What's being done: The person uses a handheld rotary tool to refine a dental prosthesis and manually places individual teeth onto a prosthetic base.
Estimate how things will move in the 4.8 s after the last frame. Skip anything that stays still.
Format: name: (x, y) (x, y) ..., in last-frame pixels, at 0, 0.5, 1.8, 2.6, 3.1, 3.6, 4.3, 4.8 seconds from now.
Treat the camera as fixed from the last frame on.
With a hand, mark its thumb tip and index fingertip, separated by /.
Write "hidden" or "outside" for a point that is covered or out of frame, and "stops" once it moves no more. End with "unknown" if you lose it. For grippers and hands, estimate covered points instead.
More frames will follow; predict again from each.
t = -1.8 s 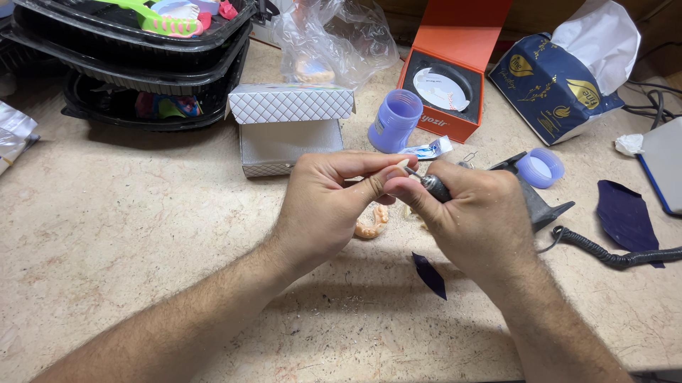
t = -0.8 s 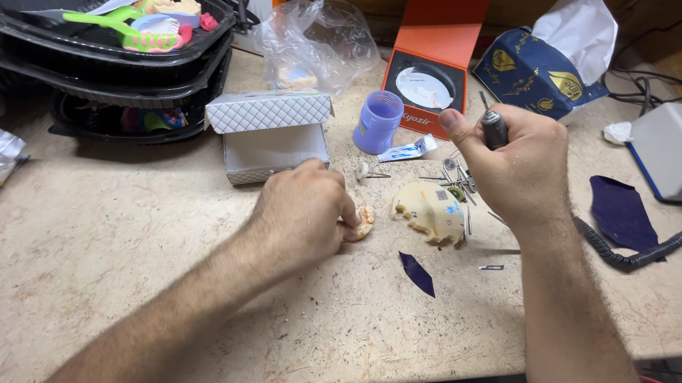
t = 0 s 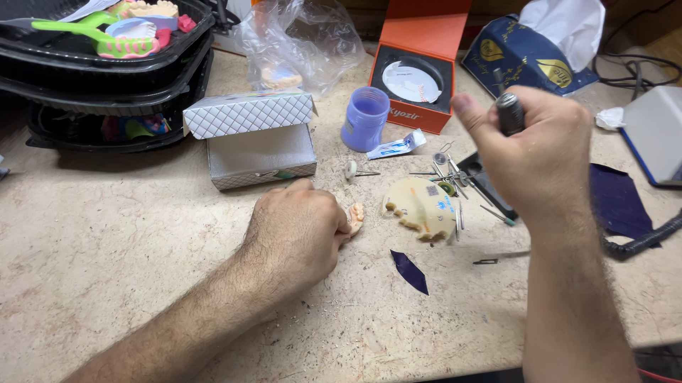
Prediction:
dark gray rotary handpiece: (511, 117) (496, 166) (511, 188) stops
peach dental arch model: (355, 218) (345, 224) (368, 206) (342, 235) (342, 235) (342, 235) (338, 244) (334, 229)
small dark purple articulating paper strip: (409, 272) (409, 272) (409, 272) (400, 273) (392, 247) (375, 215) (339, 223) (349, 219)
left hand: (341, 241)/(336, 237) (313, 235)/(316, 240) (362, 225)/(368, 196) (366, 280)/(356, 243) (383, 253)/(373, 256) (342, 264)/(333, 227) (317, 252)/(322, 249) (331, 244)/(324, 240)
right hand: (452, 108)/(487, 146) (495, 171)/(486, 125) (383, 219)/(382, 187) (404, 298)/(413, 290) (394, 287)/(407, 251) (383, 246)/(383, 238) (352, 245)/(351, 244) (356, 243)/(357, 236)

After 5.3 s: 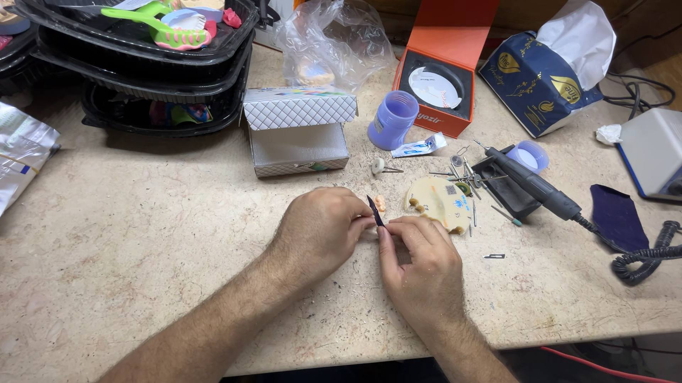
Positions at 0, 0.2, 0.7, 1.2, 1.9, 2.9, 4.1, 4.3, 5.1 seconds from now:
dark gray rotary handpiece: (534, 184) (534, 184) (534, 184) (534, 184) (534, 184) (534, 184) (527, 183) (513, 171) (412, 190)
peach dental arch model: (378, 206) (378, 205) (373, 204) (379, 206) (377, 206) (374, 206) (365, 216) stops
small dark purple articulating paper strip: (375, 212) (375, 213) (379, 212) (377, 214) (375, 215) (397, 257) stops
left hand: (371, 224)/(363, 223) (372, 228)/(366, 224) (372, 230)/(366, 225) (370, 228)/(366, 224) (368, 228)/(363, 224) (373, 235)/(360, 226) (367, 193)/(371, 188) (371, 181)/(386, 180) (363, 175)/(377, 166)
right hand: (384, 235)/(387, 231) (385, 235)/(388, 231) (383, 236)/(388, 231) (385, 237)/(389, 231) (384, 239)/(390, 236) (385, 235)/(374, 213) (492, 165)/(520, 127) (501, 184)/(520, 142) (360, 196)/(404, 204)

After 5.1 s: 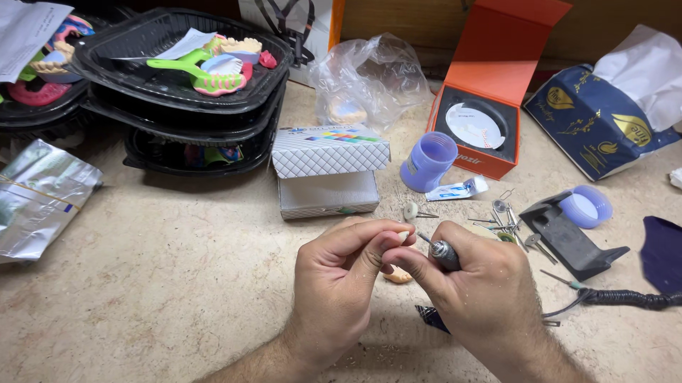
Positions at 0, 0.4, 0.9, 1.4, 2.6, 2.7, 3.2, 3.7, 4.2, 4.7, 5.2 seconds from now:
dark gray rotary handpiece: (448, 256) (437, 257) (438, 258) (434, 262) (531, 202) (654, 140) (600, 234) (606, 245) stops
small white tooth crown: (403, 235) (402, 233) (403, 236) (401, 235) (363, 219) (362, 214) hidden hidden hidden hidden hidden
peach dental arch model: (399, 274) (399, 274) (399, 274) (399, 274) (399, 274) (399, 274) (413, 276) (405, 278) (412, 264) (406, 259) (405, 255)
small dark purple articulating paper strip: (430, 317) (430, 317) (430, 317) (430, 317) (430, 317) (430, 317) (430, 317) (440, 327) (442, 276) (418, 269) (418, 270)
left hand: (391, 239)/(407, 227) (393, 237)/(407, 226) (392, 239)/(406, 228) (389, 237)/(405, 228) (356, 226)/(363, 216) (361, 225)/(363, 214) (411, 275)/(405, 269) (402, 278)/(391, 271) (414, 290)/(403, 283) stops
right hand: (387, 258)/(439, 268) (392, 254)/(422, 261) (390, 255)/(420, 263) (386, 254)/(419, 270) (495, 200)/(523, 209) (634, 192)/(670, 159) (582, 245)/(593, 216) (455, 358)/(464, 350) (455, 299)/(456, 298) (430, 285)/(429, 288) (429, 284)/(430, 291)

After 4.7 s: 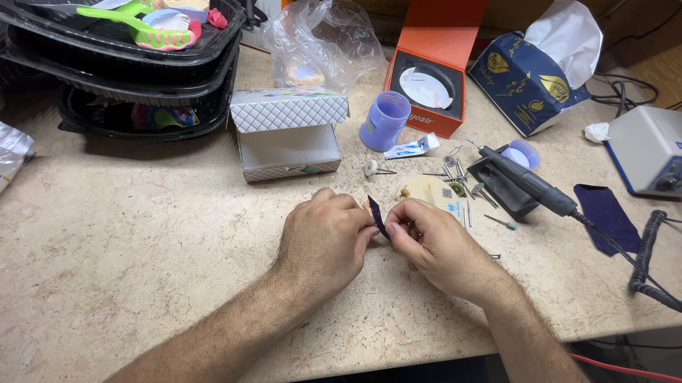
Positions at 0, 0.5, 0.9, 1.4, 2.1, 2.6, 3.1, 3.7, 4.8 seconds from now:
dark gray rotary handpiece: (529, 182) (529, 182) (529, 182) (529, 182) (529, 182) (529, 182) (529, 182) (529, 182) (518, 140)
small dark purple articulating paper strip: (377, 217) (377, 218) (375, 220) (375, 219) (377, 222) (378, 223) (408, 261) (394, 265) (394, 265)
left hand: (372, 233)/(367, 230) (373, 234)/(365, 229) (375, 237)/(358, 229) (371, 235)/(362, 234) (374, 236)/(359, 239) (372, 235)/(359, 238) (369, 233)/(359, 234) (355, 233)/(354, 234) (357, 187)/(379, 185)
right hand: (389, 228)/(388, 232) (388, 228)/(389, 235) (388, 236)/(388, 233) (382, 244)/(385, 232) (383, 236)/(387, 230) (388, 240)/(392, 236) (412, 254)/(424, 267) (373, 243)/(372, 224) (494, 150)/(496, 130)

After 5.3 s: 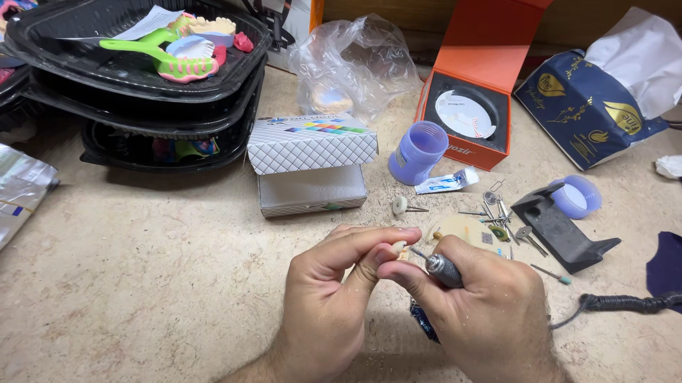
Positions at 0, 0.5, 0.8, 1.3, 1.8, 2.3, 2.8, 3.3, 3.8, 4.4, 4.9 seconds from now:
dark gray rotary handpiece: (447, 271) (447, 272) (447, 273) (446, 273) (448, 280) (654, 179) (624, 193) (453, 257) (476, 219) (431, 263) (444, 260)
peach dental arch model: (403, 257) hidden hidden hidden hidden (393, 262) (405, 249) (408, 251) (402, 251) (388, 253) (392, 266)
left hand: (391, 251)/(410, 237) (398, 253)/(413, 235) (396, 250)/(415, 236) (393, 250)/(416, 240) (404, 256)/(419, 240) (390, 252)/(395, 240) (405, 275)/(402, 267) (392, 292)/(386, 296) (369, 300)/(376, 302) (356, 299)/(365, 298) (353, 311)/(361, 309)
right hand: (384, 275)/(438, 275) (393, 276)/(428, 267) (402, 280)/(435, 276) (395, 276)/(429, 270) (401, 284)/(436, 285) (602, 176)/(641, 195) (631, 225)/(641, 189) (419, 266)/(427, 268) (444, 220)/(461, 236) (402, 287)/(395, 256) (422, 282)/(401, 263)

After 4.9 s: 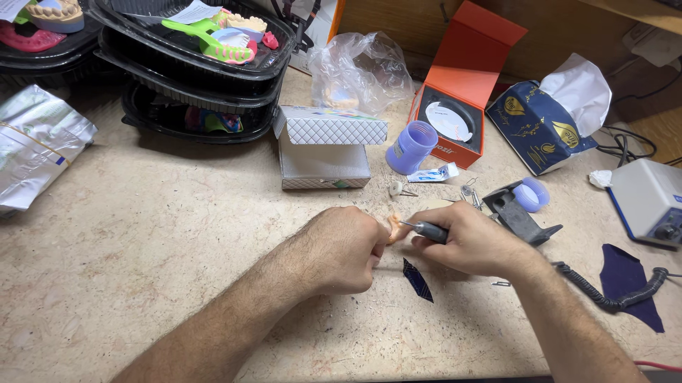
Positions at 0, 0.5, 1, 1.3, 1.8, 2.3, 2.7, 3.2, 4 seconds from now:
dark gray rotary handpiece: (433, 232) (421, 229) (465, 227) (551, 191) (536, 205) (552, 223) stops
peach dental arch model: (395, 229) (393, 223) (394, 227) (398, 224) (402, 224) (420, 231) (404, 226) (408, 226) (412, 219)
large dark purple articulating paper sheet: (630, 286) (630, 286) (630, 286) (630, 286) (630, 286) (630, 286) (630, 286) (655, 280) (594, 226)
left hand: (362, 264)/(367, 264) (364, 264)/(367, 265) (362, 266)/(366, 264) (384, 254)/(382, 257) (396, 241)/(391, 244) (412, 251)/(409, 243) (399, 246)/(391, 241) (400, 237)/(395, 235) (408, 229)/(413, 201)
right hand: (415, 247)/(398, 233) (398, 231)/(413, 241) (441, 246)/(447, 209) (548, 211)/(552, 168) (525, 214)/(541, 173) outside outside (642, 239)/(666, 226) (423, 233)/(420, 207)

